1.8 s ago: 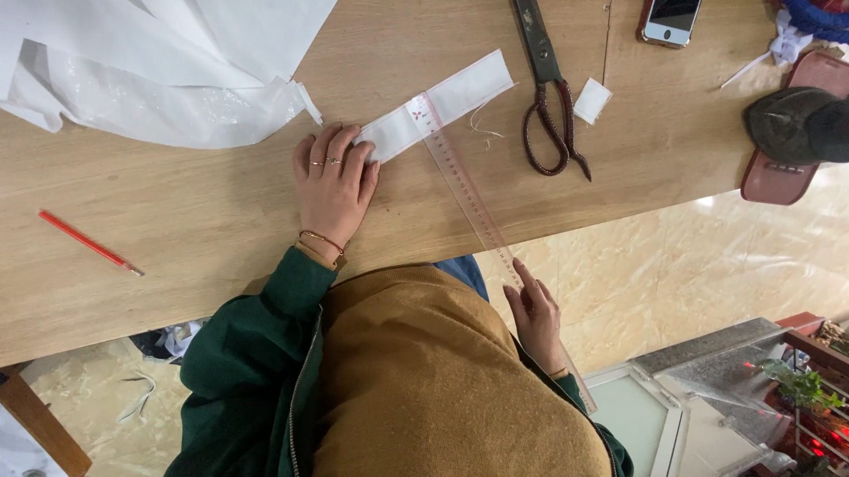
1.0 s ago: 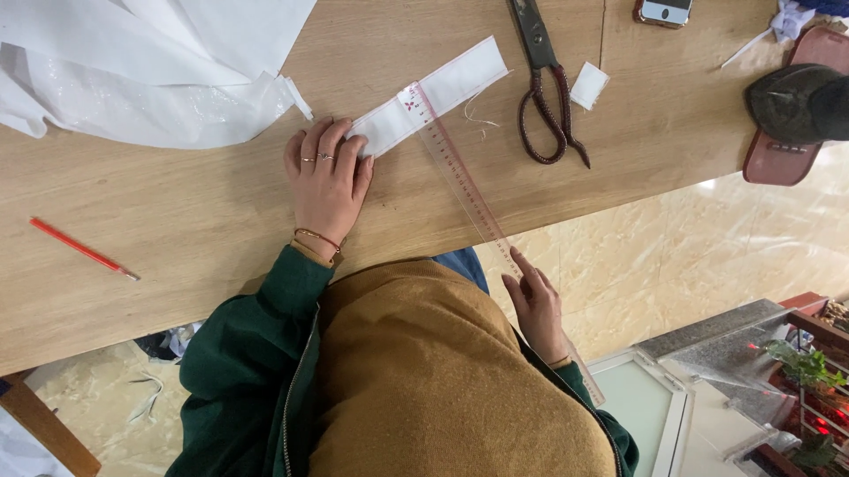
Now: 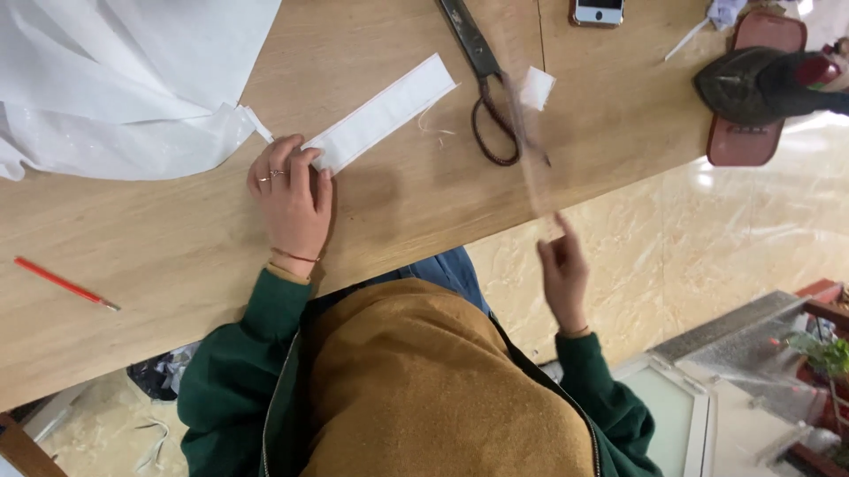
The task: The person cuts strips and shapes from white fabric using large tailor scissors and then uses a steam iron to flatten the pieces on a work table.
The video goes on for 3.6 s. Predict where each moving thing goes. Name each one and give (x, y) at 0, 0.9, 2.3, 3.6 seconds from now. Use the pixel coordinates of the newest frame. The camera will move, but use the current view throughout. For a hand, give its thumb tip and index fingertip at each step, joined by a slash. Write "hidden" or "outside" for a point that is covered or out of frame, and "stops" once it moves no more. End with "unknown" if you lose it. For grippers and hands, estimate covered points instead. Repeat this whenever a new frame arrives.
clear plastic ruler with red markings: (536, 186) (651, 34) (666, 83) (666, 83)
folded white fabric strip: (381, 114) (426, 110) (490, 92) outside
large tailor scissors: (487, 70) (487, 70) (487, 70) (470, 82)
left hand: (326, 166)/(318, 152) (452, 132)/(436, 113) (447, 138)/(405, 125) outside
right hand: (542, 244)/(559, 214) (661, 8)/outside outside (404, 138)/(404, 99)

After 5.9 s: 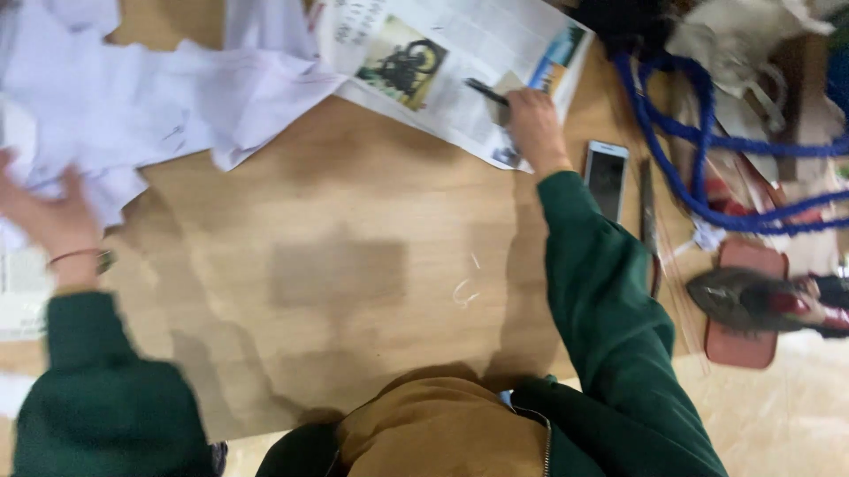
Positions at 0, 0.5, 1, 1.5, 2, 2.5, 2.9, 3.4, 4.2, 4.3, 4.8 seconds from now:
pile of pale lavender fabric: (153, 106) (130, 98) (94, 111) (102, 99) (142, 115) hidden hidden hidden hidden hidden hidden
black pen: (496, 95) (583, 78) (569, 64) (773, 78) (714, 145) (664, 202) (630, 241) stops
newspaper with motorcycle photo: (458, 66) (459, 61) (440, 63) (665, 50) (642, 87) stops
small cardboard pocket template: (504, 99) (504, 99) (490, 100) (652, 75) (682, 101) stops
wooden drawer with plastic bags: hidden hidden hidden hidden hidden hidden hidden outside outside outside (279, 400)
left hand: (71, 163)/outside (323, 155)/(324, 124) (222, 128)/(186, 99) (216, 127)/(182, 99) (345, 284)/(323, 244) (301, 458)/(304, 452) (270, 397)/(263, 391) (275, 445)/(276, 440) outside outside (279, 417)/(276, 407)
right hand: (510, 107)/(508, 98) (527, 99)/(581, 99) (531, 91)/(545, 79) (716, 83)/(751, 79) (700, 192)/(693, 193) (613, 257)/(624, 240) (548, 328)/(552, 322) outside outside outside (483, 447)/(512, 433)

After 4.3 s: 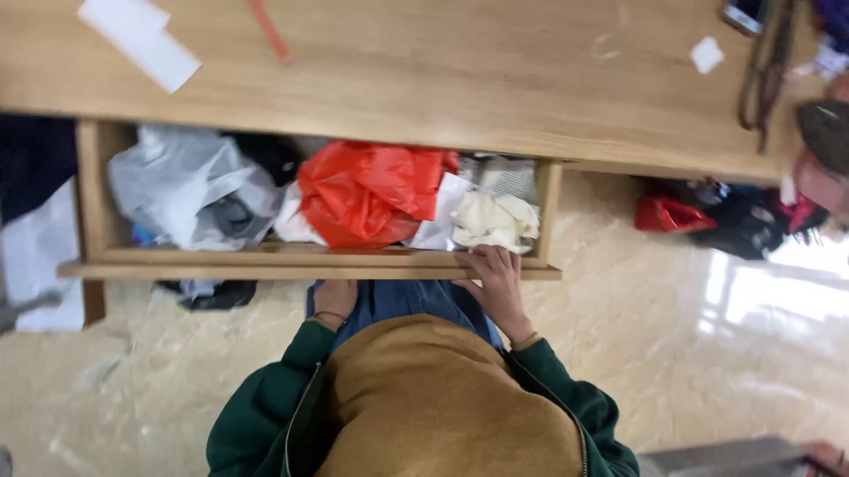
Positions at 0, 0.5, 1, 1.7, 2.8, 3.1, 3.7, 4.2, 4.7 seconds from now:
wooden drawer with plastic bags: (312, 269) (350, 181) hidden hidden hidden hidden hidden hidden hidden
wooden drawer with paper scraps: hidden hidden hidden (750, 239) (722, 293) (774, 249) hidden hidden hidden
left hand: (354, 273)/(353, 276) (351, 195)/(343, 192) (394, 181)/(369, 182) (618, 209)/(616, 202) (617, 253)/(632, 241) (636, 261)/(640, 243) (787, 150)/(805, 125) outside outside
right hand: (454, 284)/(457, 253) (577, 217)/(609, 206) (701, 196)/(720, 199) (700, 245)/(702, 234) (662, 293)/(669, 278) (681, 243)/(688, 230) outside/(848, 161) outside outside

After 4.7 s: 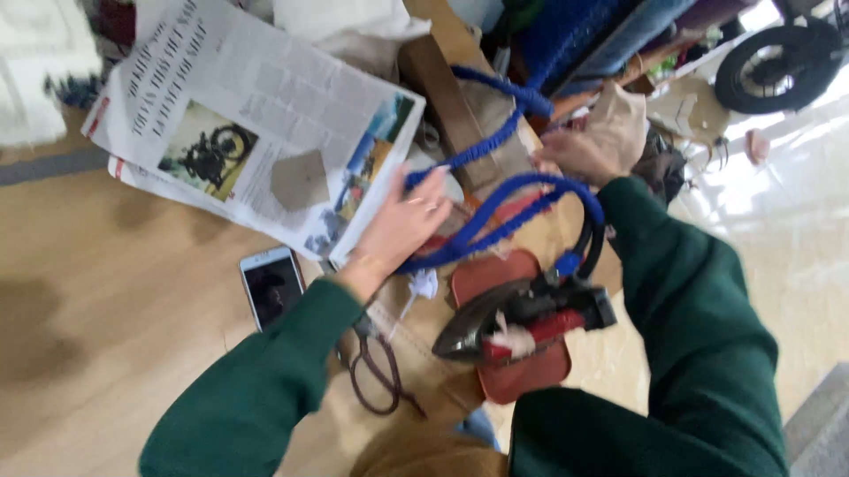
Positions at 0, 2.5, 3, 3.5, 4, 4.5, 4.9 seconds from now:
brown pressing cloth with red stripes: (497, 186) hidden outside outside outside outside outside
left hand: (434, 212)/(447, 200) (269, 304)/(252, 285) outside outside outside outside outside

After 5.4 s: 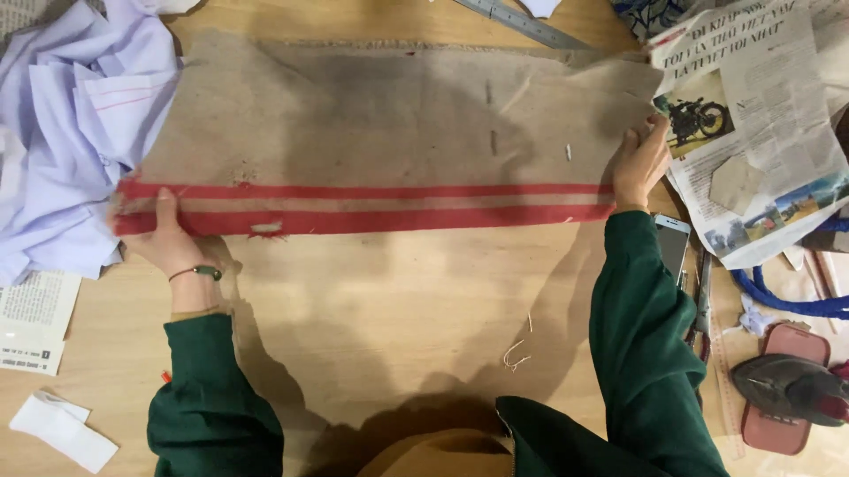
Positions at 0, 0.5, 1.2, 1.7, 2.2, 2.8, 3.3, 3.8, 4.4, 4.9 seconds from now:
brown pressing cloth with red stripes: (385, 139) (385, 140) (489, 271) stops
irregular white fabric piece: (537, 7) (537, 7) outside (336, 196) (479, 297) (370, 313) (338, 331) (384, 417) outside outside
left hand: (165, 195)/(122, 197) (384, 150)/(372, 113) (337, 122)/(310, 88) (328, 164)/(306, 138) (394, 305)/(379, 277) (236, 248)/(212, 242) (265, 331)/(227, 310) (330, 273)/(321, 245) outside (427, 436)/(417, 373)
right hand: (638, 138)/(650, 122) (438, 173)/(443, 132) (491, 28)/(508, 5) (579, 174)/(511, 135) (554, 270)/(534, 251) (628, 275)/(603, 255) (340, 380)/(343, 323) (548, 206)/(551, 223) (599, 283)/(589, 277) (721, 450)/(708, 421)

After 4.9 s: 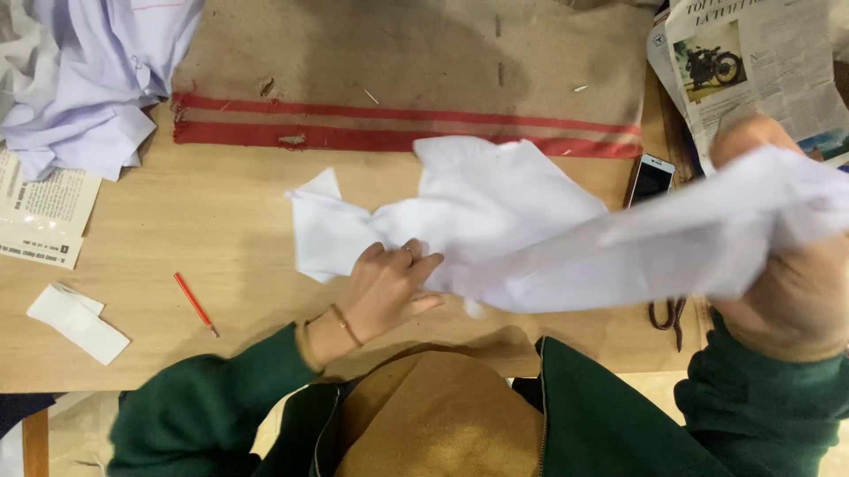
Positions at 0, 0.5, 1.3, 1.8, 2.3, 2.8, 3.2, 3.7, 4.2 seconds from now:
irregular white fabric piece: (531, 232) (565, 287) (382, 172) (399, 195) (377, 204) (374, 202) (363, 211) (396, 222) (447, 214)
left hand: (449, 310)/(440, 254) (320, 278)/(325, 268) (367, 242)/(360, 209) (264, 192)/(236, 173) (357, 257)/(312, 245) (325, 233)/(337, 219) (319, 264)/(307, 242) (393, 321)/(388, 333) (255, 291)/(236, 285)
right hand: (750, 180)/(734, 182) (763, 78)/(781, 50) (511, 271)/(554, 238) (646, 264)/(651, 260) (568, 254)/(586, 246) (596, 219)/(609, 199) (622, 232)/(626, 225) (694, 223)/(703, 222) (695, 195)/(716, 189)

